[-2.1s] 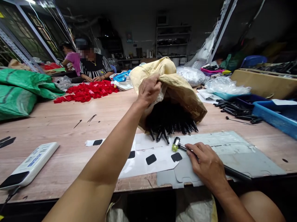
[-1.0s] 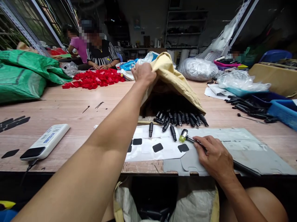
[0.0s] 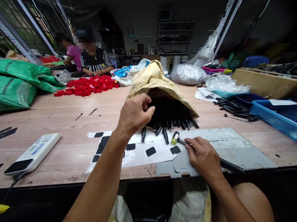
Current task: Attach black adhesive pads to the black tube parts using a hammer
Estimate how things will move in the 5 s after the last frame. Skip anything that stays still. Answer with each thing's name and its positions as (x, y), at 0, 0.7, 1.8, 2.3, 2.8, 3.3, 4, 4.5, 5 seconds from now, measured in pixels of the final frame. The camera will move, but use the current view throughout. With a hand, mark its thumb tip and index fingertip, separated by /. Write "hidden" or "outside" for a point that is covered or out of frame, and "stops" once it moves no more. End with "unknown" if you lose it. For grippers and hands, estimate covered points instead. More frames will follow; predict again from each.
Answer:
yellow-tipped hammer with black handle: (207, 154) (207, 154) (200, 181) (222, 164) (218, 159) (218, 159) (218, 159) (221, 163) (222, 162)
black tube part: (143, 134) (164, 151) (161, 152) (160, 144) (160, 145) (162, 150) (166, 153) hidden hidden
left hand: (154, 110)/(150, 104) (164, 155)/(164, 152) (163, 156)/(165, 154) (158, 141)/(160, 153) (158, 141)/(159, 154) (163, 151)/(164, 152) (164, 155)/(166, 157) (177, 213)/(178, 216) (170, 214)/(173, 216)
right hand: (188, 144)/(185, 140) (191, 144)/(186, 139) (186, 166)/(175, 152) (203, 146)/(198, 140) (216, 133)/(220, 123) (167, 148)/(167, 149) (168, 153)/(170, 158) (196, 143)/(196, 139) (196, 145)/(196, 139)

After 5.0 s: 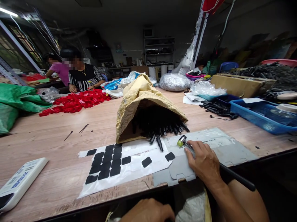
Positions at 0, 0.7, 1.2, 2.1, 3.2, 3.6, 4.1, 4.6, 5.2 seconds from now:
yellow-tipped hammer with black handle: (213, 162) (213, 162) (212, 161) (203, 179) (216, 165) stops
black tube part: hidden hidden (148, 146) (158, 161) (155, 156) (154, 156) (171, 201) hidden hidden
black tube part: (153, 138) (153, 138) (153, 138) (153, 138) (153, 138) (153, 138) (153, 138) (153, 138) (150, 145)
left hand: outside (146, 135)/(143, 140) (149, 150)/(148, 149) (159, 166)/(160, 161) (153, 151)/(156, 164) (151, 151)/(155, 165) (171, 198)/(170, 205) (170, 193)/(167, 199) (151, 146)/(151, 145)
right hand: (188, 148)/(188, 143) (188, 148)/(188, 143) (189, 148)/(188, 143) (185, 161)/(181, 153) (195, 147)/(188, 140) (192, 148)/(187, 141) stops

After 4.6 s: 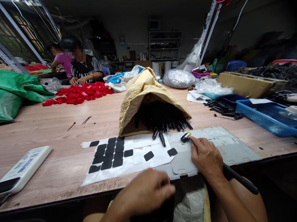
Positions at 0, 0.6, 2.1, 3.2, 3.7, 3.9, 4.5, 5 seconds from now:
yellow-tipped hammer with black handle: (217, 162) (217, 162) (197, 172) (195, 171) (219, 162) stops
black tube part: (155, 134) (152, 140) (156, 151) (157, 152) (155, 148) (156, 148) outside hidden
left hand: (171, 186)/(168, 192) (153, 140)/(153, 139) (157, 156)/(158, 152) (158, 155)/(158, 152) (154, 142)/(155, 154) (154, 142)/(154, 154) outside/(160, 212) (161, 140)/(159, 141)
right hand: (194, 145)/(190, 137) (194, 144)/(190, 137) (177, 151)/(170, 144) (175, 153)/(167, 145) (198, 144)/(191, 139) stops

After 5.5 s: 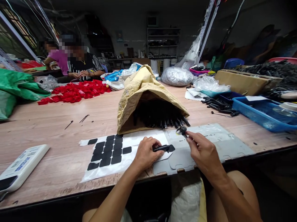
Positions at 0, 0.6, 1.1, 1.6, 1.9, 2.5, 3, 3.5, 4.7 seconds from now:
yellow-tipped hammer with black handle: (208, 158) (198, 165) (214, 154) (213, 153) (211, 152) (212, 153) (212, 152) (212, 152) (205, 155)
black tube part: (161, 148) (160, 148) (159, 144) (160, 145) (180, 196) hidden hidden hidden hidden
black tube part: hidden hidden hidden hidden hidden hidden (142, 125) (159, 146) (159, 144)
left hand: (161, 151)/(161, 149) (161, 152)/(161, 149) (158, 139)/(159, 152) (158, 140)/(159, 152) (176, 186)/(174, 196) (148, 127)/(149, 129) (143, 128)/(141, 127) (160, 149)/(159, 147) (159, 144)/(158, 150)
right hand: (189, 138)/(184, 132) (178, 149)/(171, 140) (193, 138)/(186, 133) (193, 139)/(187, 133) (192, 139)/(187, 134) (192, 139)/(187, 133) (192, 139)/(187, 134) (192, 139)/(187, 134) (186, 140)/(180, 134)

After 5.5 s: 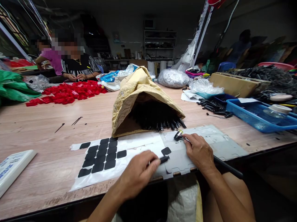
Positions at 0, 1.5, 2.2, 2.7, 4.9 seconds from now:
yellow-tipped hammer with black handle: (207, 154) (207, 154) (207, 154) (192, 166) (208, 156)
right hand: (187, 141)/(183, 136) (187, 140)/(183, 136) (187, 140)/(184, 136) (174, 147)/(168, 143) (187, 141)/(184, 137)

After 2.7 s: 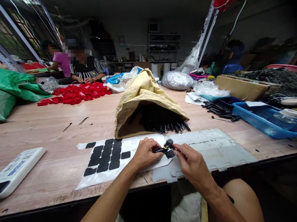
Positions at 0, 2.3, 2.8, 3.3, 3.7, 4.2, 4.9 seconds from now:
yellow-tipped hammer with black handle: (198, 170) (214, 160) (215, 160) (215, 161) (214, 161) (207, 162) (192, 170)
black tube part: hidden hidden hidden hidden (159, 143) (159, 151) (157, 150)
left hand: (162, 153)/(162, 151) (158, 127)/(156, 129) (142, 113)/(140, 107) (141, 120)/(138, 117) (160, 144)/(159, 142) (160, 153)/(160, 150) (159, 154)/(159, 152)
right hand: (179, 150)/(172, 145) (191, 144)/(189, 140) (191, 144)/(188, 139) (191, 144)/(188, 140) (191, 144)/(189, 140) (188, 143)/(183, 138) (172, 152)/(166, 147)

